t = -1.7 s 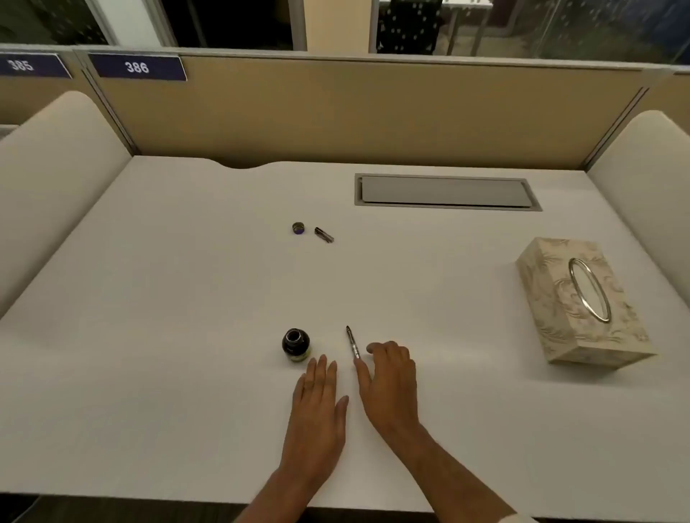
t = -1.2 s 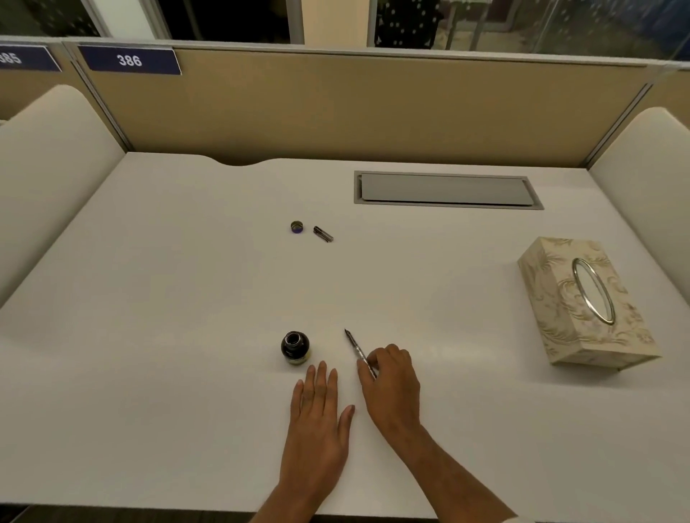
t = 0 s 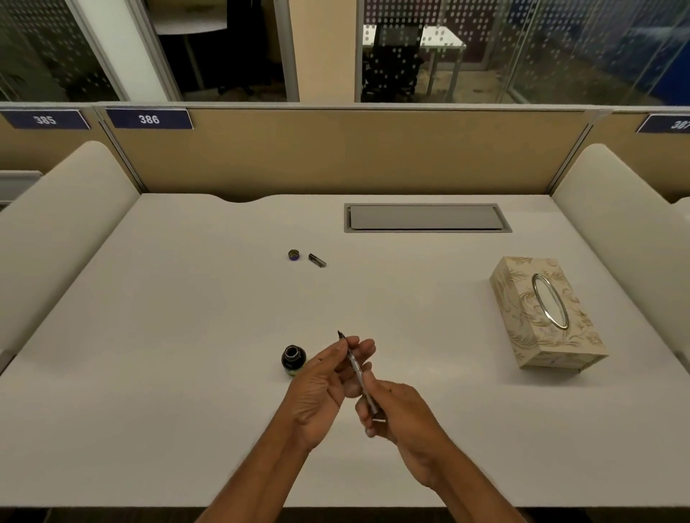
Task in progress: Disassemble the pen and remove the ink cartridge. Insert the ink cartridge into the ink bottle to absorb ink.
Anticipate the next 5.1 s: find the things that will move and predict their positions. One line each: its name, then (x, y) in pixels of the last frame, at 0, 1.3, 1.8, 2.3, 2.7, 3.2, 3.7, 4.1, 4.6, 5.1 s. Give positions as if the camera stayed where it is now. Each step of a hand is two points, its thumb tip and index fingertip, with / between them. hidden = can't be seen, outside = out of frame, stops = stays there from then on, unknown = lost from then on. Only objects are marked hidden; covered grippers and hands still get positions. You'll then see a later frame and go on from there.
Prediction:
pen nib section with red-ended ink cartridge: (350, 356) (355, 344) (362, 347) (361, 349) (363, 348) (362, 345) (353, 337) (348, 346) (346, 351) (346, 352)
silver pen barrel: (369, 399) (372, 371) (385, 384) (387, 386) (381, 366) (387, 367) (409, 375) (396, 371) (384, 363) (386, 365)
left hand: (347, 348)/(361, 346) (353, 340)/(364, 336) (355, 342)/(368, 337) (352, 341)/(364, 335) (354, 341)/(366, 334) (352, 338)/(364, 331) (334, 327)/(347, 318) (331, 335)/(342, 327) (330, 338)/(341, 331) (329, 340)/(340, 333)
right hand: (365, 372)/(347, 399) (369, 371)/(368, 377) (377, 375)/(372, 379) (380, 371)/(378, 378) (389, 372)/(389, 372) (388, 373)/(391, 367) (416, 386)/(417, 381) (393, 373)/(393, 372) (385, 372)/(385, 374) (381, 370)/(386, 366)

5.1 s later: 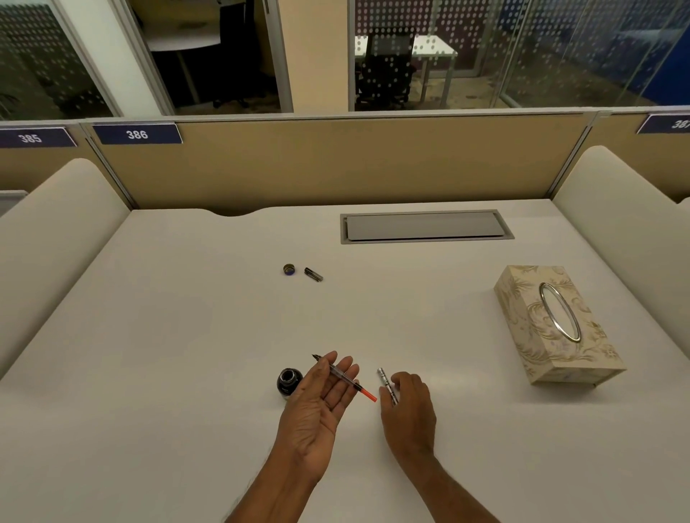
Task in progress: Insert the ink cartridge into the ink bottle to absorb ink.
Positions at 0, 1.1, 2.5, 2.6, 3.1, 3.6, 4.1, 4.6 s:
pen nib section with red-ended ink cartridge: (345, 377) (323, 387) (301, 379) (301, 380) (301, 379) (298, 377) (297, 376) (291, 376)
left hand: (326, 365)/(338, 356) (305, 376)/(318, 365) (297, 379)/(314, 370) (298, 380)/(314, 371) (297, 379)/(313, 369) (296, 379)/(310, 368) (296, 379)/(308, 367) (289, 387)/(296, 384)
right hand: (384, 392)/(389, 387) (354, 408)/(349, 423) (317, 390)/(311, 383) (317, 391)/(311, 383) (315, 389)/(311, 382) (315, 382)/(307, 376) (314, 380)/(308, 374) (309, 379)/(307, 377)

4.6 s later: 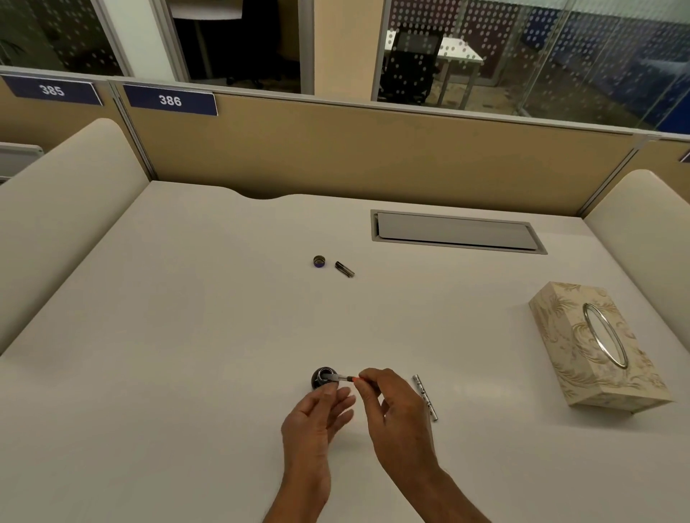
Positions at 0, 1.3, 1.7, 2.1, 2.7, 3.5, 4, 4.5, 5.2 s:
left hand: (333, 388)/(339, 385) (334, 380)/(334, 366) (334, 380)/(336, 367) (333, 379)/(335, 367) (332, 375)/(338, 366) stops
right hand: (361, 383)/(358, 380) (362, 371)/(358, 370) (361, 374)/(357, 374) (356, 372)/(354, 367) (357, 369)/(355, 369) (359, 370)/(357, 366) stops

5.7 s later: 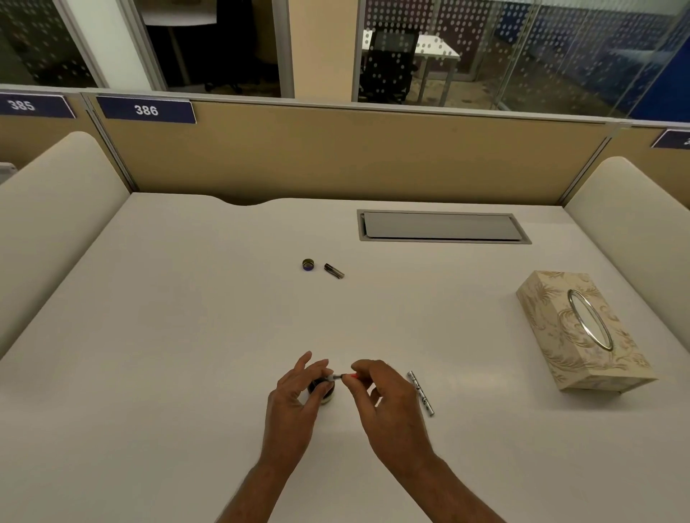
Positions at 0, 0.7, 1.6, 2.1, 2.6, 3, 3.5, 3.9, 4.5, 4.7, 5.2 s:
right hand: (348, 377)/(349, 373) (351, 377)/(350, 379) (351, 378)/(349, 375) (352, 378)/(352, 381) (350, 377)/(352, 380) (350, 377)/(350, 379) (350, 374)/(352, 381) (348, 376)/(350, 381) (348, 379)/(348, 372) (348, 376)/(352, 387) (347, 378)/(350, 387)

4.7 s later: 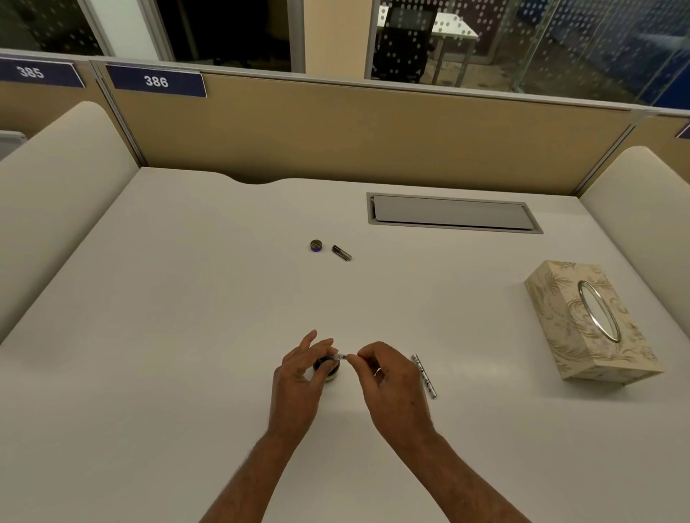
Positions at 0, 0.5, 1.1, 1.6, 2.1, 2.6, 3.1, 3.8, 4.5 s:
right hand: (355, 355)/(358, 365) (354, 356)/(356, 366) (354, 355)/(352, 355) (351, 356)/(354, 348) (348, 352)/(357, 368) (349, 356)/(354, 369) (352, 358)/(350, 360) (351, 355)/(357, 369) (364, 359)/(365, 367)

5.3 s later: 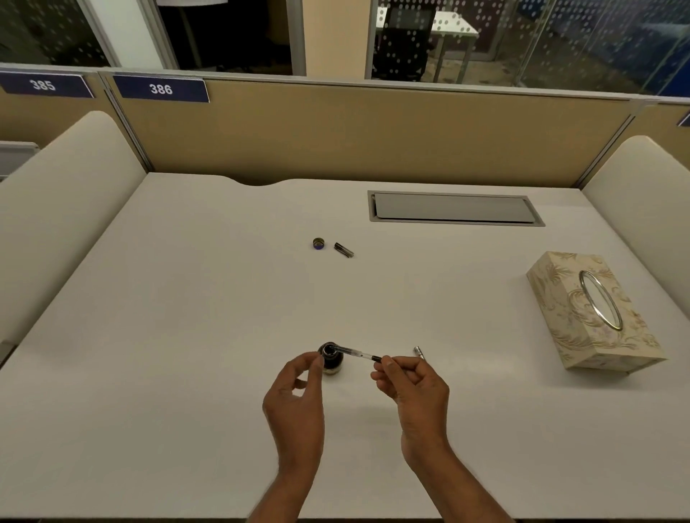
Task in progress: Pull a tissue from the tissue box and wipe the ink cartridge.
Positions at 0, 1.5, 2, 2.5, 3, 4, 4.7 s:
pen nib section with red-ended ink cartridge: (358, 354) (464, 309) (514, 326) (547, 325) (549, 329) (515, 319) (532, 308)
left hand: (318, 359)/(320, 354) (467, 320)/(471, 313) (516, 330)/(521, 328) (555, 324)/(549, 320) (556, 327)/(554, 324) (525, 315)/(518, 314) (539, 305)/(537, 304)
right hand: (387, 361)/(386, 364) (506, 339)/(504, 335) (547, 359)/(550, 361) (623, 336)/(632, 338) (617, 313)/(612, 299) (609, 300)/(595, 283) (606, 297)/(589, 279)

